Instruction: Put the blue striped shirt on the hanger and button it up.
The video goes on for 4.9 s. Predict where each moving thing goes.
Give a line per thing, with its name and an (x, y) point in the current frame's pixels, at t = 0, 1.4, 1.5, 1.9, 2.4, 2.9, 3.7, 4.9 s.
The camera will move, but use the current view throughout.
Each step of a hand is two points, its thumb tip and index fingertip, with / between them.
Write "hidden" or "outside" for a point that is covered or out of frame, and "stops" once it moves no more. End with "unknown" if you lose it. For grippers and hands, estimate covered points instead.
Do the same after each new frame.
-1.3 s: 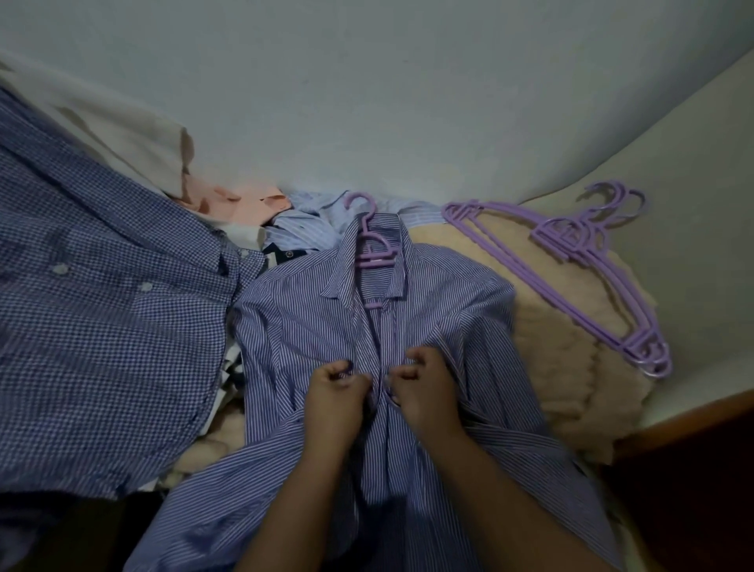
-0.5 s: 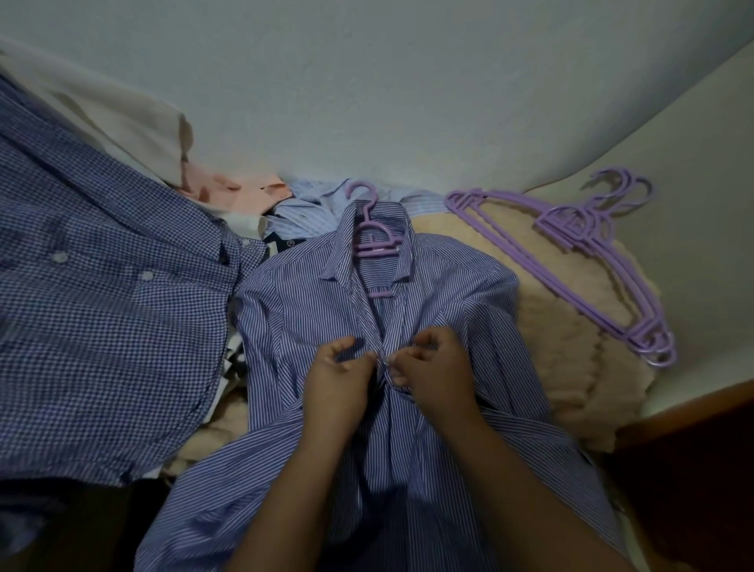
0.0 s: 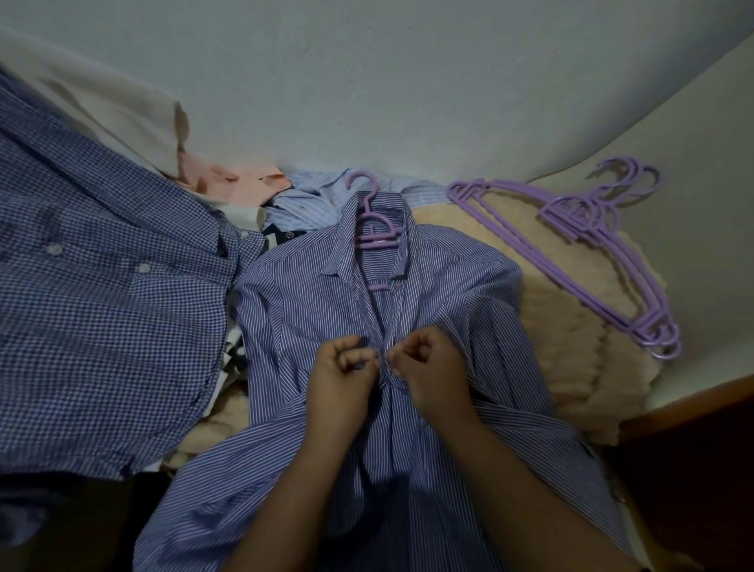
blue striped shirt: (389, 395) (389, 395) (388, 395) (389, 394) (389, 394) (386, 397) (388, 366) (408, 417)
left hand: (376, 359)/(362, 339) (385, 355)/(366, 348) (385, 353)/(367, 345) (388, 353)/(368, 338) (377, 345)/(386, 349) (384, 368)/(375, 369) (377, 337)/(366, 341) (395, 406)/(388, 429)
right hand: (388, 352)/(402, 350) (398, 350)/(414, 341) (398, 352)/(415, 341) (400, 348)/(424, 341) (391, 341)/(417, 329) (407, 333)/(390, 331) (424, 325)/(419, 301) (429, 439)/(426, 443)

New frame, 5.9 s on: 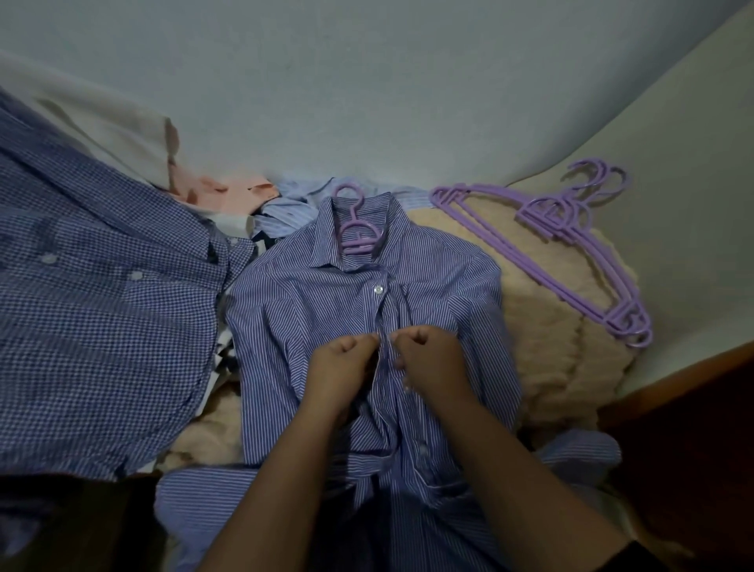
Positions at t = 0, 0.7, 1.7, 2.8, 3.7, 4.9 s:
blue striped shirt: (384, 383) (386, 386) (394, 391) (392, 404) (394, 402) (390, 365)
left hand: (377, 336)/(373, 359) (386, 337)/(386, 342) (402, 400)/(392, 410) (386, 391)/(393, 399) (386, 388)/(382, 397) (312, 291)/(287, 252)
right hand: (394, 333)/(388, 339) (394, 327)/(390, 316) (411, 389)/(408, 384) (402, 386)/(393, 387) (404, 374)/(405, 371) (452, 294)/(455, 260)

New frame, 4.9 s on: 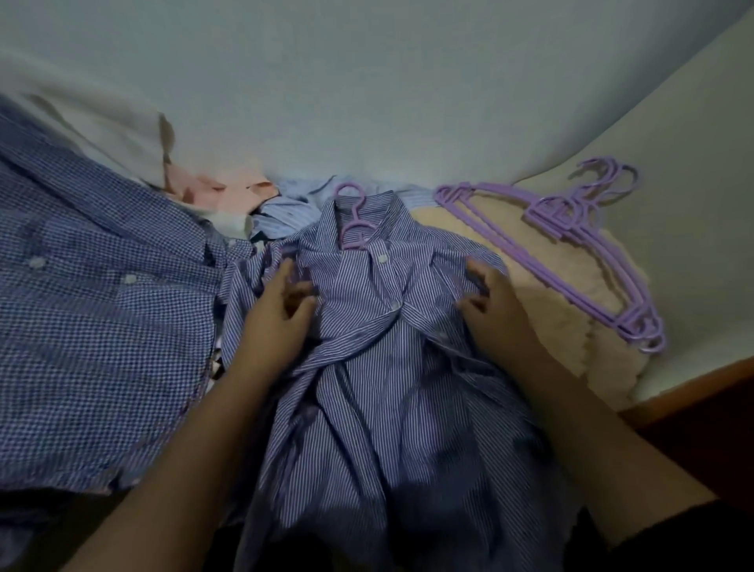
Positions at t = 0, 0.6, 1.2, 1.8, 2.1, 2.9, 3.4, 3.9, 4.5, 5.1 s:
blue striped shirt: (395, 372) (398, 415) (409, 415) (408, 397) (400, 389) (402, 390) stops
left hand: (313, 295)/(287, 254) (302, 398)/(281, 354) (402, 466)/(382, 407) (407, 391)/(389, 357) (383, 379)/(373, 360) (397, 381)/(399, 388) (400, 373)/(402, 376) (405, 377)/(408, 398) (400, 383)/(402, 392) (404, 381)/(399, 394)
right hand: (459, 298)/(462, 262) (505, 425)/(498, 386) (506, 453)/(504, 407) (426, 372)/(416, 352) (421, 369)/(413, 346) (412, 376)/(405, 382) (412, 382)/(407, 383) (413, 385)/(410, 385) (413, 386)/(407, 384) (411, 376)/(412, 381)

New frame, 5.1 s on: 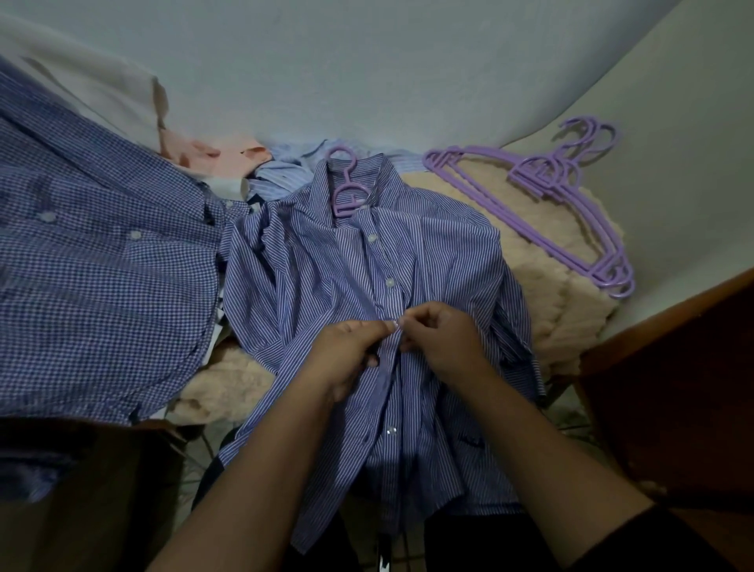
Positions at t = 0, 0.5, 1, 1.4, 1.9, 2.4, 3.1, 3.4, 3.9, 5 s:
blue striped shirt: (392, 336) (389, 337) (384, 339) (384, 342) (384, 341) (383, 340) (381, 339) (382, 338) (383, 337) (386, 317)
left hand: (395, 324)/(389, 335) (399, 391)/(380, 387) (367, 379)/(368, 386) (376, 373)/(379, 381) (378, 362)/(385, 367) (376, 357)/(381, 369) (382, 360)/(382, 365) (377, 350)/(377, 353) (338, 336)/(342, 344) (385, 328)/(369, 317)
right hand: (401, 318)/(401, 321) (408, 366)/(399, 355) (386, 378)/(386, 392) (389, 372)/(387, 376) (391, 356)/(389, 365) (389, 355)/(387, 361) (390, 346)/(387, 345) (396, 339)/(393, 335) (432, 331)/(444, 303) (397, 318)/(405, 304)

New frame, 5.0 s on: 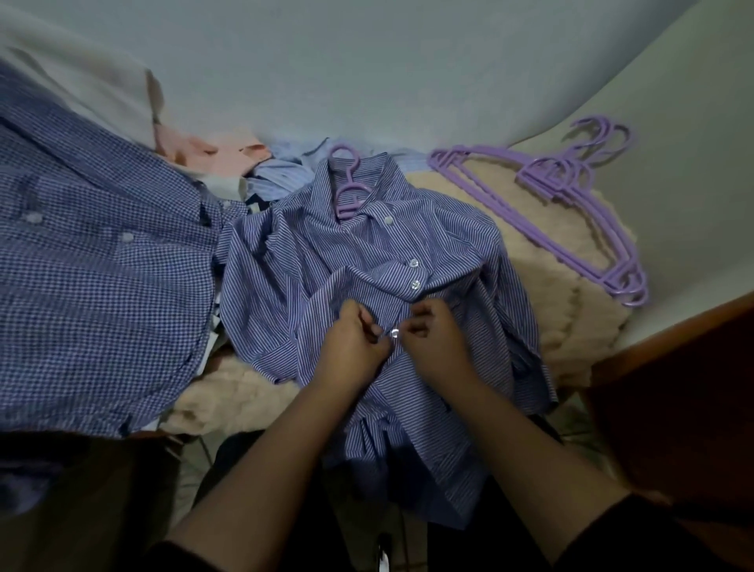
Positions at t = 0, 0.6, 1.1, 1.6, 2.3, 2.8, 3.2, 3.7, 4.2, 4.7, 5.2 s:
blue striped shirt: (389, 324) (386, 323) (385, 325) (386, 323) (386, 325) (389, 307) (378, 288) (375, 279) (381, 284) (391, 299) (393, 311)
purple plastic hanger: (353, 204) (353, 204) (353, 204) (353, 204) (353, 204) (353, 204) (353, 204) (353, 204) (361, 197) (371, 193) (375, 216)
left hand: (388, 336)/(372, 325) (380, 342)/(363, 333) (382, 346)/(364, 336) (390, 352)/(393, 348) (388, 347)/(392, 348) (372, 271)/(374, 269) (343, 180)/(342, 176) (337, 176)/(318, 165) (319, 166)/(343, 162) (326, 154)/(335, 147) (298, 175)/(321, 168)
right hand: (400, 326)/(409, 311) (394, 333)/(408, 316) (396, 337)/(406, 327) (401, 340)/(393, 332) (402, 342)/(394, 332) (409, 269)/(406, 257) (386, 178)/(385, 170) (369, 175)/(382, 166) (406, 173)/(389, 157) (425, 167)/(399, 144) (423, 145)/(415, 158)

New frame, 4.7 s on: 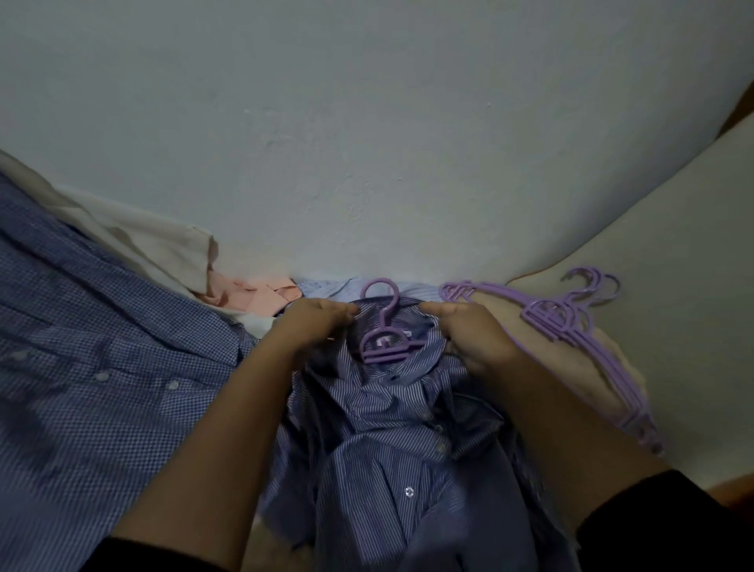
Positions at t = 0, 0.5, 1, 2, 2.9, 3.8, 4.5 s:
blue striped shirt: (406, 454) (408, 471) (404, 453) (388, 418) (408, 393) (547, 410) (231, 283)
purple plastic hanger: (388, 348) (391, 371) (381, 340) (377, 348) (406, 230) hidden hidden
left hand: (350, 318)/(357, 309) (325, 336)/(345, 328) (331, 313)/(338, 309) (368, 332)/(351, 304) (346, 208)/(322, 171) unknown
right hand: (435, 324)/(412, 306) (433, 310)/(426, 322) (423, 327)/(407, 320) (371, 333)/(377, 287) (399, 188)/(425, 80) unknown

